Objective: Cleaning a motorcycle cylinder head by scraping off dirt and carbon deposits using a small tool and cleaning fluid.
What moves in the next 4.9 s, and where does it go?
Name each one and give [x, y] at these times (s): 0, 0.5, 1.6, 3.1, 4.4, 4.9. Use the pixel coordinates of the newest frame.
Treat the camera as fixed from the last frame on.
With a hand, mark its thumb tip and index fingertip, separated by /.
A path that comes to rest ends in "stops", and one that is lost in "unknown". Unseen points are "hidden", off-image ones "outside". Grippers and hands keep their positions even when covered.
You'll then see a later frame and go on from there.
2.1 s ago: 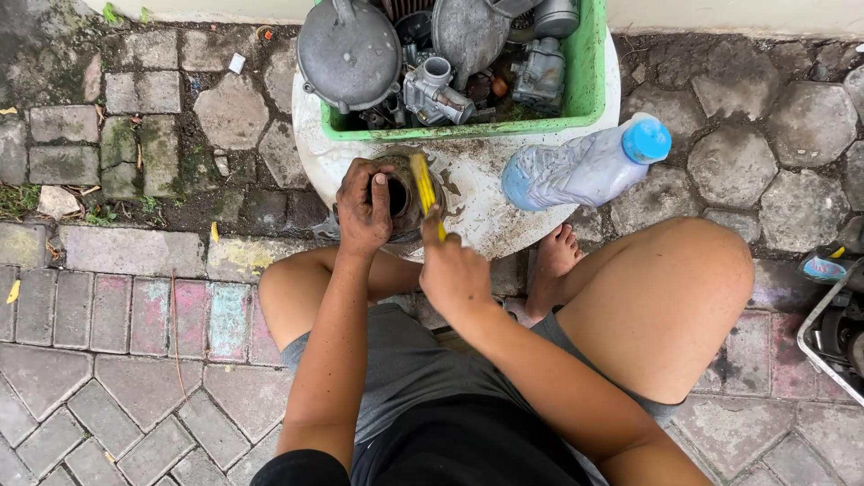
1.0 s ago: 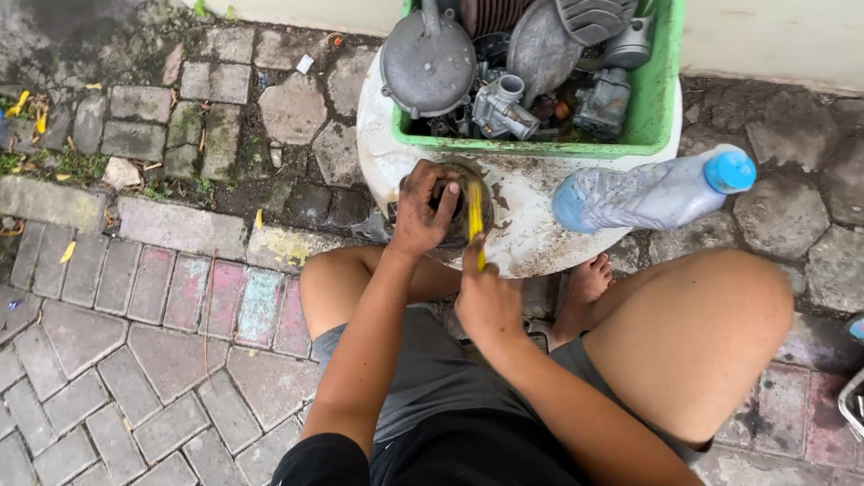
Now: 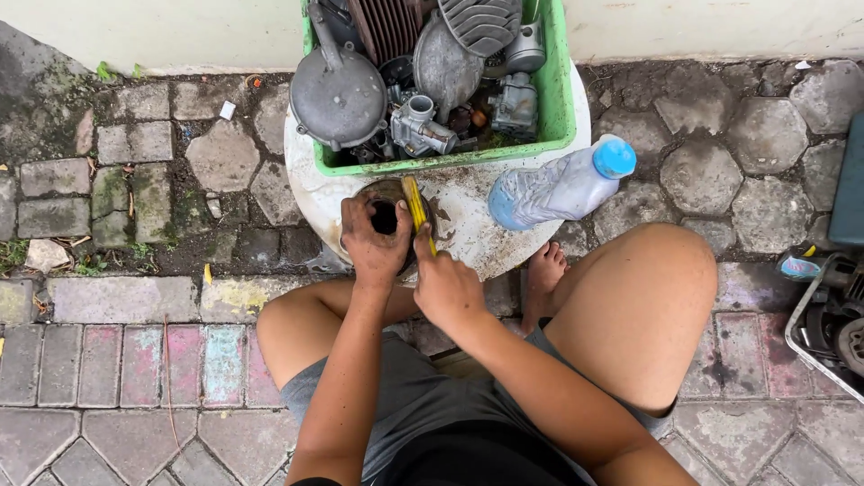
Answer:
yellow wire brush: [417, 212] [419, 253] [416, 247] [418, 260] [410, 269] [420, 290]
left hand: [397, 202]/[375, 198] [398, 199]/[375, 194] [398, 204]/[372, 198] [394, 202]/[398, 206] [366, 198]/[391, 213] [374, 200]/[397, 209]
right hand: [426, 282]/[424, 238] [426, 314]/[423, 268] [422, 302]/[422, 263] [413, 291]/[417, 278] [397, 281]/[414, 256] [414, 299]/[426, 268]

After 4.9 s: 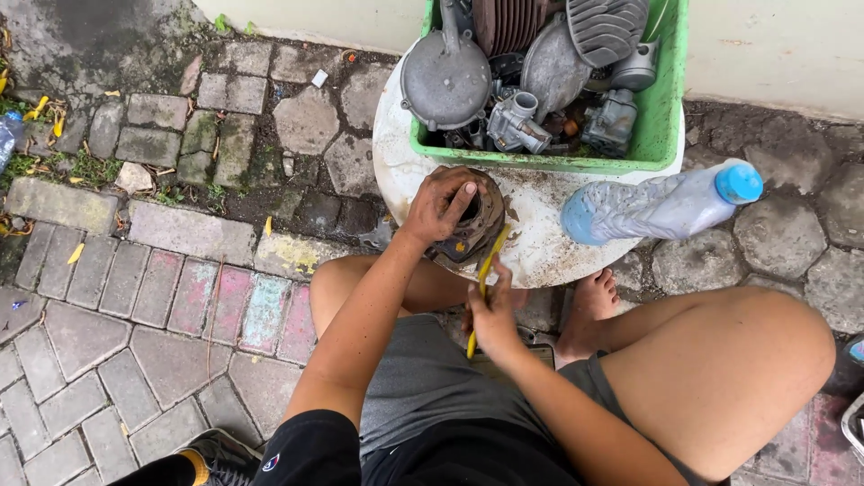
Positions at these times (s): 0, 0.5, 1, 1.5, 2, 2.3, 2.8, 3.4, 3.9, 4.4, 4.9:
yellow wire brush: [483, 274] [497, 252] [472, 282] [483, 258] [467, 282] [463, 279] [491, 251] [490, 256] [463, 293] [494, 256] [465, 295]
right hand: [476, 281]/[492, 255] [480, 274]/[489, 255] [463, 292]/[475, 272] [467, 271]/[483, 253] [459, 287]/[474, 270] [452, 289]/[474, 262] [474, 268]/[497, 242] [472, 277]/[493, 246] [455, 307]/[473, 274] [475, 279]/[498, 251] [453, 306]/[474, 277]

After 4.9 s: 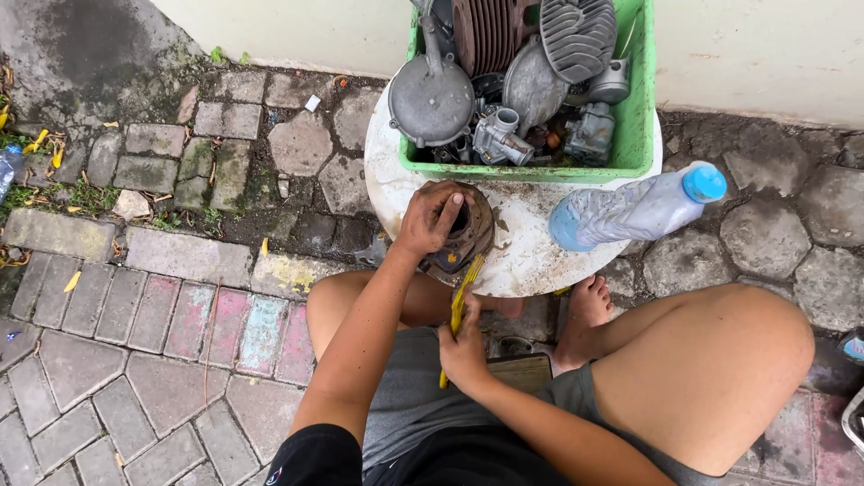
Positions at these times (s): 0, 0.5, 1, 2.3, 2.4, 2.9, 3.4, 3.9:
yellow wire brush: [458, 305] [476, 271] [457, 301] [430, 259] [442, 273] [496, 287] [552, 289] [577, 225]
left hand: [456, 186]/[474, 203] [457, 185]/[472, 202] [457, 185]/[472, 202] [467, 227]/[463, 211] [470, 226]/[464, 211] [476, 232]/[470, 210] [503, 281]/[504, 263] [628, 264]/[592, 183]
right hand: [446, 317]/[465, 288] [459, 296]/[477, 266] [445, 322]/[462, 290] [460, 284]/[452, 277] [465, 298]/[460, 294] [524, 311]/[516, 304] [609, 300]/[605, 288] [569, 279]/[580, 230]

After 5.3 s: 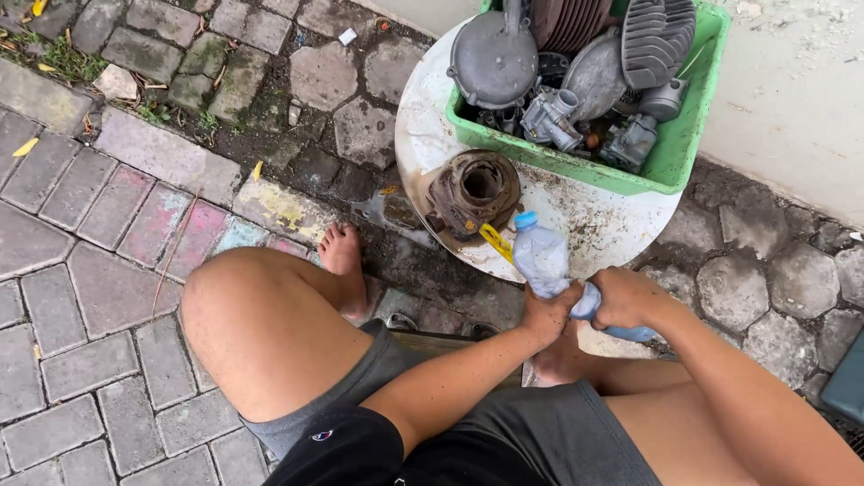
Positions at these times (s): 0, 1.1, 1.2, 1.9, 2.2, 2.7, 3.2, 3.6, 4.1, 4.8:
yellow wire brush: [499, 244] [493, 248] [491, 243] [501, 237] [532, 227] [479, 251] [470, 240] [468, 233] [509, 163] outside
crumpled plastic bottle with blue cap: [570, 286] [556, 276] [553, 273] [552, 269] [581, 246] [568, 245] [566, 249] [585, 248] [718, 161] outside
left hand: [583, 288]/[565, 270] [572, 274]/[554, 268] [571, 271]/[555, 267] [581, 283]/[558, 273] [579, 240]/[577, 251] [510, 251]/[525, 259] [499, 248]/[512, 261] [498, 242]/[508, 256] [542, 209]/[582, 199] outside
right hand: [597, 327]/[597, 308] [505, 272]/[517, 248] [501, 264]/[516, 246] [515, 264]/[522, 251] [551, 256]/[562, 233] [535, 241]/[536, 220] [528, 239]/[537, 214] [540, 250]/[546, 227] outside outside

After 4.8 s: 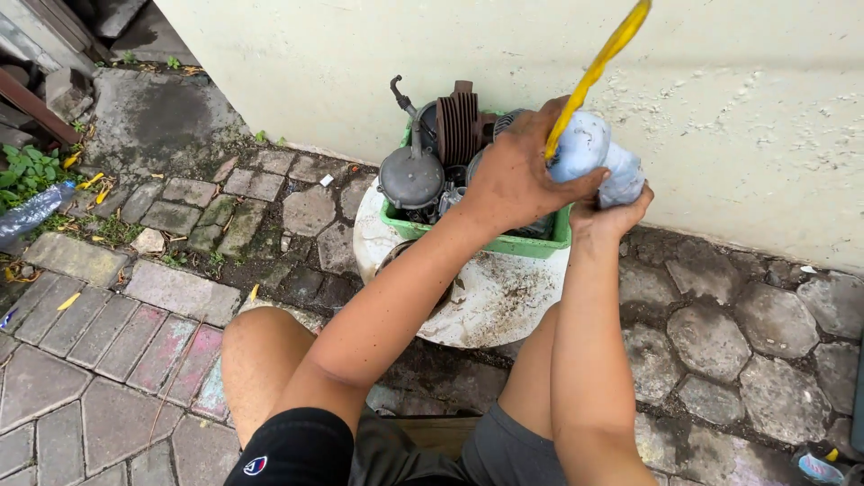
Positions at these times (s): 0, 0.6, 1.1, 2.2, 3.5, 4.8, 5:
yellow wire brush: [591, 77] [447, 123] [414, 244] [359, 254] [448, 302] stops
crumpled plastic bottle with blue cap: [598, 161] [534, 169] [479, 203] [438, 208] [508, 302] stops
left hand: [599, 174]/[568, 103] [512, 187]/[474, 142] [435, 246]/[469, 250] [381, 265]/[419, 271] [508, 319]/[504, 305] [493, 298]/[481, 309] [495, 301]/[483, 308]
right hand: [653, 171]/[628, 162] [625, 145]/[618, 165] [493, 154]/[567, 153] [389, 282]/[404, 232] [547, 335]/[552, 314] [541, 347]/[545, 332] [538, 347]/[543, 333]

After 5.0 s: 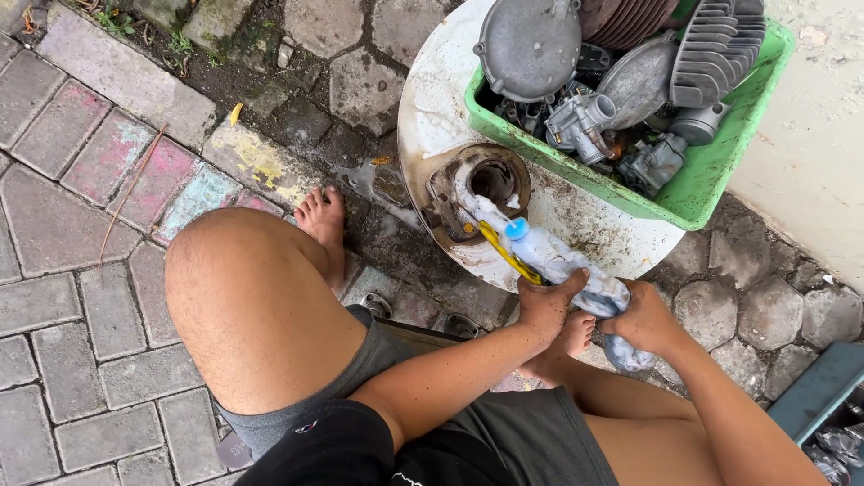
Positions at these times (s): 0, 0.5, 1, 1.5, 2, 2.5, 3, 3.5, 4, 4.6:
yellow wire brush: [510, 255] [515, 251] [521, 247] [501, 256] [474, 273] [486, 267] [494, 264] [499, 261] [508, 211] [604, 177]
crumpled plastic bottle with blue cap: [581, 278] [583, 279] [585, 279] [569, 282] [551, 297] [557, 297] [560, 296] [560, 294] [687, 243] [634, 210]
left hand: [587, 283]/[557, 273] [584, 285]/[558, 272] [589, 278]/[566, 266] [567, 276]/[543, 270] [544, 298]/[531, 288] [554, 300]/[546, 286] [556, 298]/[550, 289] [560, 294]/[553, 281] [578, 239]/[565, 214] [630, 209]/[620, 199]
right hand: [601, 334]/[609, 318] [602, 338]/[610, 324] [607, 336]/[614, 322] [608, 330]/[622, 317] [588, 338]/[587, 326] [592, 342]/[593, 330] [590, 337]/[587, 324] [585, 335]/[584, 320] [616, 259]/[666, 222] [603, 255]/[642, 226]

